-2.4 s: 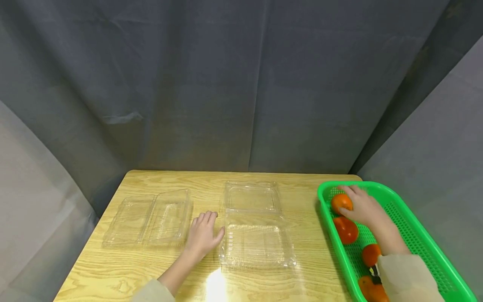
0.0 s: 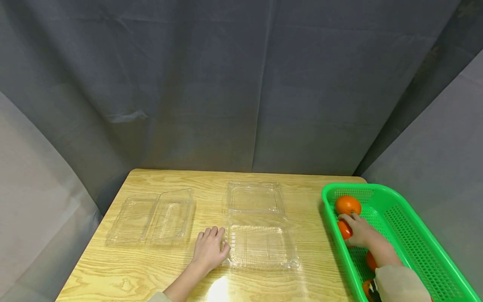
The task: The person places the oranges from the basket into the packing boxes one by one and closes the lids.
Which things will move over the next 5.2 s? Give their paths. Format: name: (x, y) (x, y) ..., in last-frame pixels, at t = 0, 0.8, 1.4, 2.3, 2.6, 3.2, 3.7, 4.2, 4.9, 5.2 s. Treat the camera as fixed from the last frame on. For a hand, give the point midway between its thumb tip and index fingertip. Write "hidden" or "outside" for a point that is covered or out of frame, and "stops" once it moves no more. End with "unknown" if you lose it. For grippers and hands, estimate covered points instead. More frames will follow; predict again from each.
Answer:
orange: (345, 229) (346, 220) (347, 205) (320, 192) (306, 194) (287, 201) (269, 208) (253, 219) (241, 229) (240, 231)
right hand: (346, 228) (347, 217) (350, 202) (322, 191) (309, 193) (289, 199) (271, 207) (257, 218) (246, 228) (244, 229)

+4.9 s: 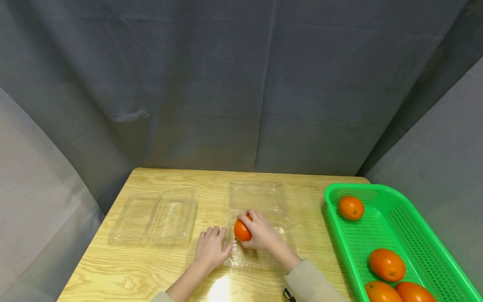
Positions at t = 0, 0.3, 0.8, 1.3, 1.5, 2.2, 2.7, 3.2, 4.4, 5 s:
right hand: (247, 227) (246, 229) (244, 227) (243, 227) (243, 227) (245, 228) (252, 223) (274, 210) (340, 221) (363, 240)

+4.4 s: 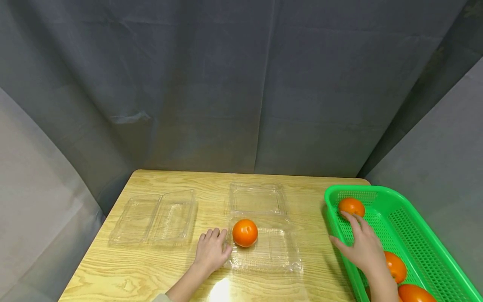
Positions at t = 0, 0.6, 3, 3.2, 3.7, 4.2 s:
orange: (383, 295) (383, 295) hidden hidden (373, 269) (371, 252)
right hand: (341, 222) (364, 242) unknown

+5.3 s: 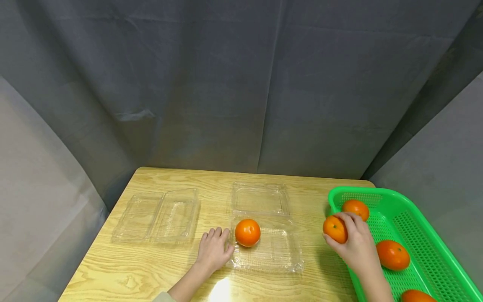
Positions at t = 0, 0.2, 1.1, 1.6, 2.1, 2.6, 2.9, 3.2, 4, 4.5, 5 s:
orange: (335, 229) (321, 227) (282, 234) (267, 240) (262, 245) (260, 250) stops
right hand: (334, 224) (320, 222) (282, 230) (267, 236) (263, 241) (261, 246) stops

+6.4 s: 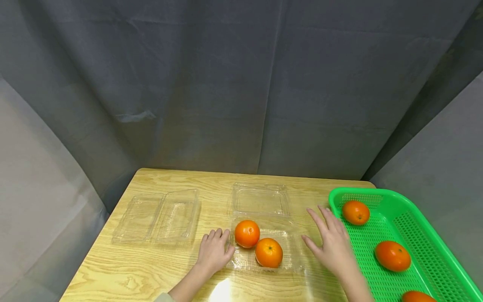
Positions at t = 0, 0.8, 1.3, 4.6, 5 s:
orange: (417, 298) (417, 298) hidden (406, 280) (397, 262)
right hand: (310, 222) (363, 229) (388, 242) (408, 274) (400, 255)

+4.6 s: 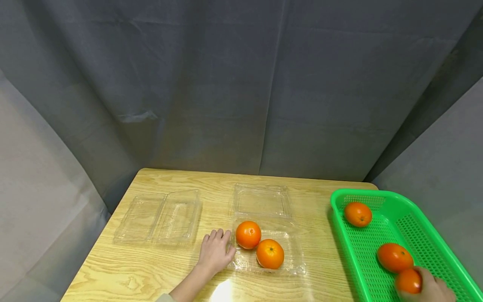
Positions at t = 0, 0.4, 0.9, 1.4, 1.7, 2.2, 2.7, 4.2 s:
orange: (408, 283) (400, 264) (383, 244) (359, 231) (341, 227) (313, 227) (296, 229) (281, 237)
right hand: (411, 277) (402, 257) (386, 241) (361, 229) (343, 225) (316, 225) (300, 227) (285, 234)

